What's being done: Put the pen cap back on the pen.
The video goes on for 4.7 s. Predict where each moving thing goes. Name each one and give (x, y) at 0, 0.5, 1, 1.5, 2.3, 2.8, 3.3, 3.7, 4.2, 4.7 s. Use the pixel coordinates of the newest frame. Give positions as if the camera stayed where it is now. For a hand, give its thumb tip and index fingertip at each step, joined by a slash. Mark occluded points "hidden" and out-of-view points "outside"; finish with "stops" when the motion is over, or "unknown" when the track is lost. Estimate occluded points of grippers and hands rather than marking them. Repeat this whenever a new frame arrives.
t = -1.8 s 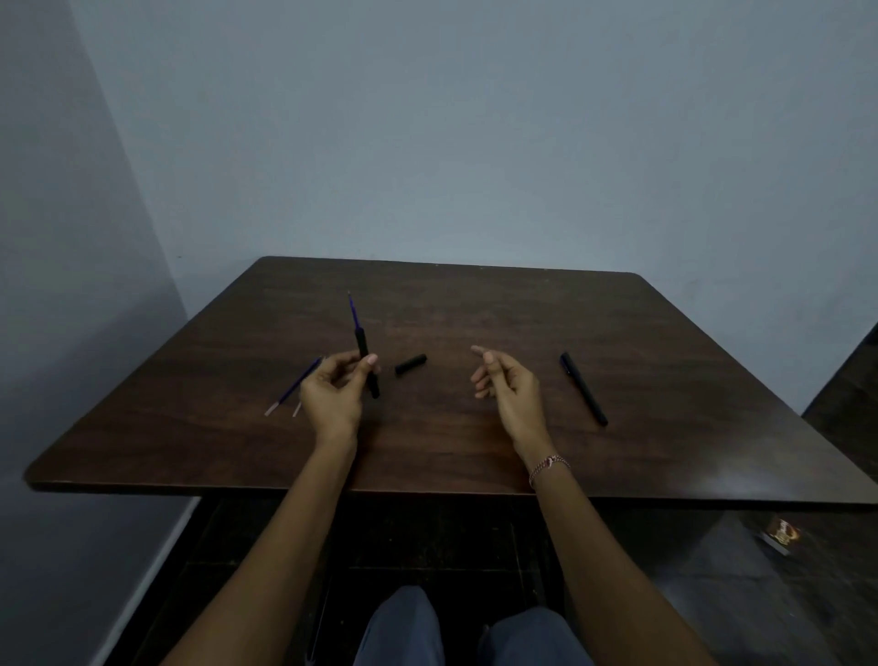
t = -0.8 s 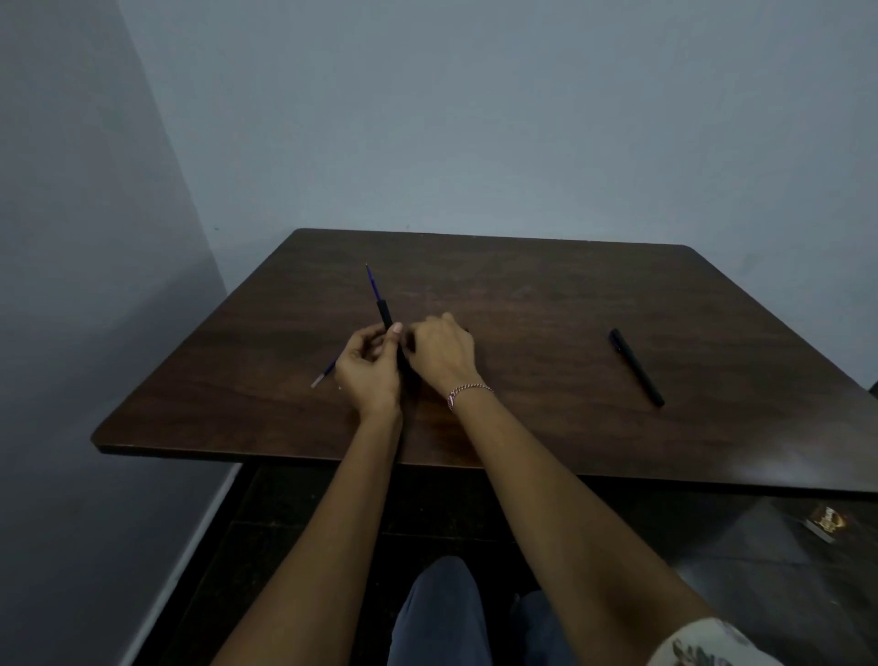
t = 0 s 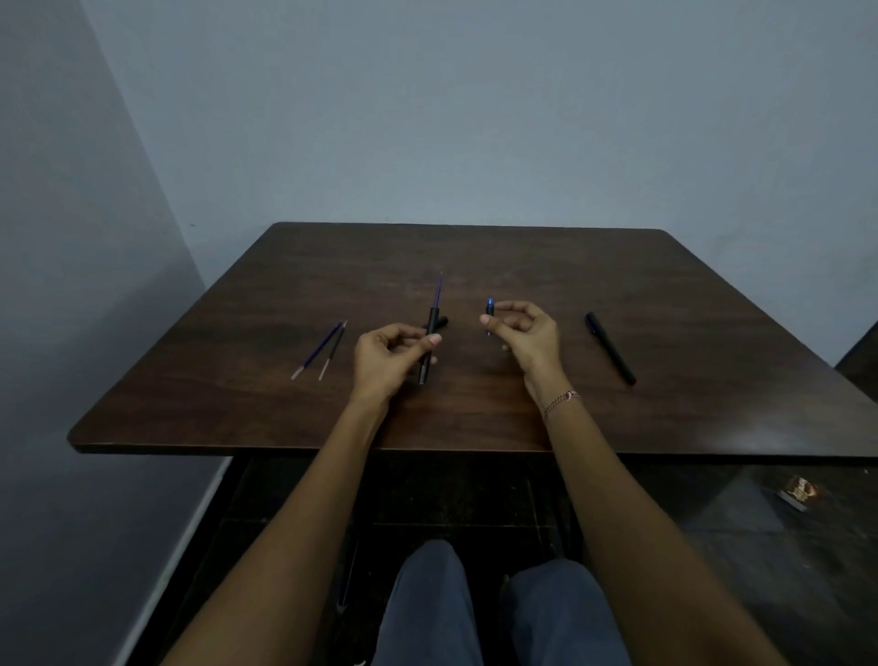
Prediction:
black pen barrel with blue refill: (428, 345) (450, 361) (453, 364) (452, 360) (467, 362) (469, 367) stops
blue-tipped pen grip section: (490, 314) (519, 306) (507, 308) (484, 320) (495, 314) (492, 312) (498, 316) (498, 316) (510, 321) (497, 312)
left hand: (438, 339)/(428, 337) (460, 367)/(450, 363) (461, 368)/(451, 363) (458, 365)/(450, 359) (477, 356)/(469, 352) (479, 362)/(473, 354) (483, 363)/(477, 358) (483, 363)/(478, 359) (485, 366)/(481, 361) (482, 361)/(477, 354)
right hand: (481, 320)/(497, 310) (513, 306)/(530, 296) (499, 310)/(518, 298) (478, 326)/(489, 305) (509, 304)/(499, 289) (492, 317)/(490, 298) (515, 295)/(485, 296) (504, 305)/(485, 293) (500, 307)/(498, 308) (501, 309)/(489, 290)

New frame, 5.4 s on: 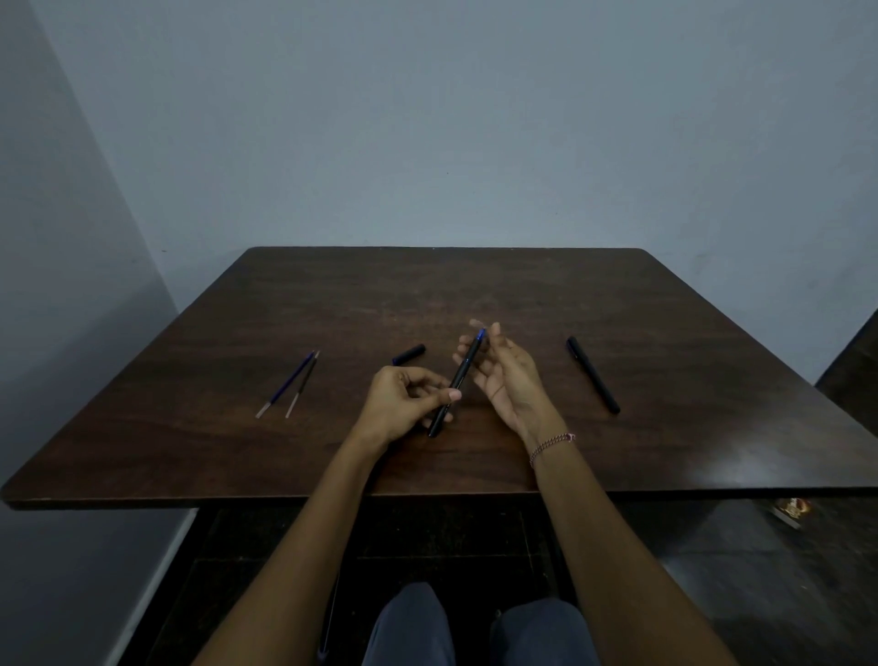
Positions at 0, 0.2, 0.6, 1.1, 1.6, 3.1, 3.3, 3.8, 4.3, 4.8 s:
black pen barrel with blue refill: (447, 404) (447, 403) (447, 405) (446, 404) (446, 406) (444, 403) (444, 403) (446, 404) (438, 390) (422, 373)
blue-tipped pen grip section: (476, 345) (475, 347) (475, 348) (478, 348) (475, 351) (473, 345) (472, 343) (471, 344) (447, 333) (417, 316)
dark pen cap: (409, 354) (409, 354) (409, 354) (409, 354) (409, 354) (409, 354) (409, 354) (409, 354) (409, 354) (441, 344)
left hand: (459, 396)/(454, 388) (458, 397)/(453, 389) (461, 397)/(455, 391) (460, 397)/(454, 390) (460, 398)/(454, 391) (457, 394)/(452, 388) (456, 392)/(451, 387) (455, 394)/(451, 389) (442, 375)/(441, 376) (422, 359)/(423, 359)
right hand: (489, 328)/(472, 325) (481, 334)/(458, 322) (477, 339)/(467, 330) (489, 328)/(472, 326) (482, 338)/(470, 334) (482, 336)/(467, 319) (474, 345)/(460, 321) (469, 347)/(465, 328) (464, 351)/(456, 339) (419, 361)/(406, 353)

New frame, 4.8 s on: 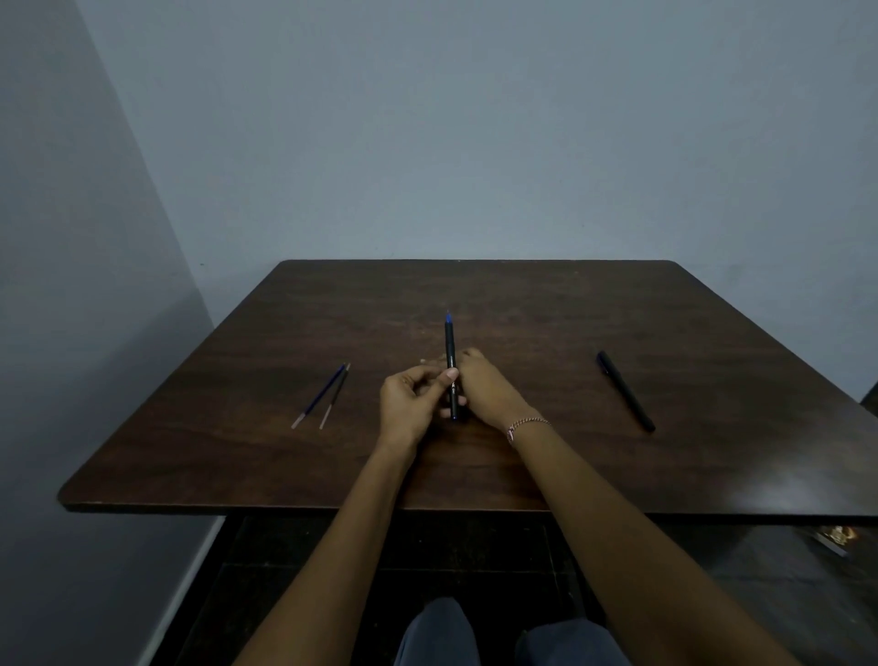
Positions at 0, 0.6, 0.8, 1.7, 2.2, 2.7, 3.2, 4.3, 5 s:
black pen barrel with blue refill: (453, 386) (466, 399) (471, 408) (473, 414) (473, 415) (473, 417) (473, 408) (496, 387) (586, 397)
blue-tipped pen grip section: (449, 330) (476, 343) (493, 349) (500, 358) (502, 361) (503, 361) hidden hidden hidden
dark pen cap: (473, 359) (514, 346) (533, 336) (520, 342) (533, 337) (520, 340) (501, 350) (528, 345) (584, 349)
left hand: (453, 372)/(454, 372) (471, 386)/(468, 387) (481, 397)/(476, 397) (484, 402)/(481, 400) (485, 406)/(481, 404) (484, 407)/(480, 406) (481, 400)/(479, 394) (486, 423)/(484, 402) (605, 431)/(586, 393)
right hand: (449, 374)/(435, 365) (506, 357)/(519, 329) (522, 342)/(542, 322) (509, 350)/(514, 334) (523, 340)/(540, 325) (512, 344)/(525, 326) (481, 372)/(502, 330) (501, 357)/(528, 336) (595, 317)/(598, 334)

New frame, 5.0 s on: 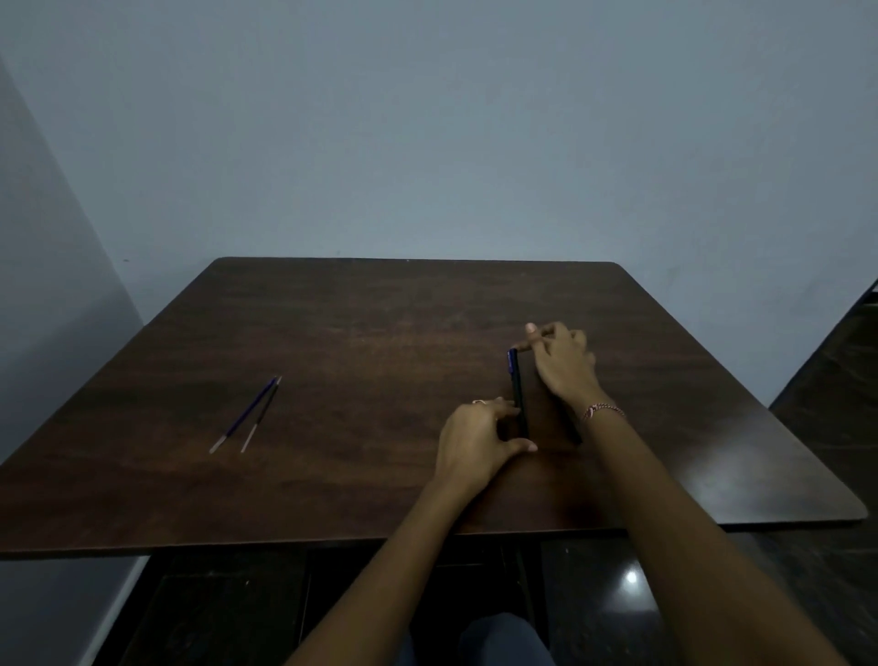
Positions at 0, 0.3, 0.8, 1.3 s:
black pen barrel with blue refill: (520, 408) (536, 410) (548, 409) (550, 407)
dark pen cap: (513, 364) (527, 369) (531, 370) (535, 370)
left hand: (535, 444)/(519, 404) (560, 433)/(541, 400) (573, 435)/(545, 401) (565, 420)/(539, 385)

